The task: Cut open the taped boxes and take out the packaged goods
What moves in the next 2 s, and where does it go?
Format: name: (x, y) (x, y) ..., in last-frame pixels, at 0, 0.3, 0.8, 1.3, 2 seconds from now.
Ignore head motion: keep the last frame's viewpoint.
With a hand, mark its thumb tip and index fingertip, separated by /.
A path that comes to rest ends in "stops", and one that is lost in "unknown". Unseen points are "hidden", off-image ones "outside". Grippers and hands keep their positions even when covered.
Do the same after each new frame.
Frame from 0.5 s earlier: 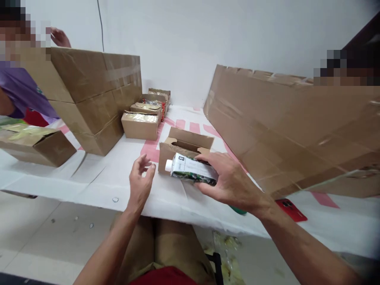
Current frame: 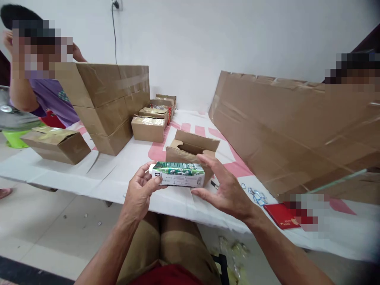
green and white drink carton: (178, 174) (185, 156) (198, 95) (139, 152) (145, 144)
left hand: (163, 176)/(155, 163) (163, 163)/(154, 144) (185, 95)/(177, 82) (125, 159)/(119, 145) (140, 143)/(138, 142)
right hand: (190, 188)/(192, 157) (198, 172)/(205, 145) (203, 105)/(209, 88) (153, 162)/(149, 142) (152, 147)/(155, 140)

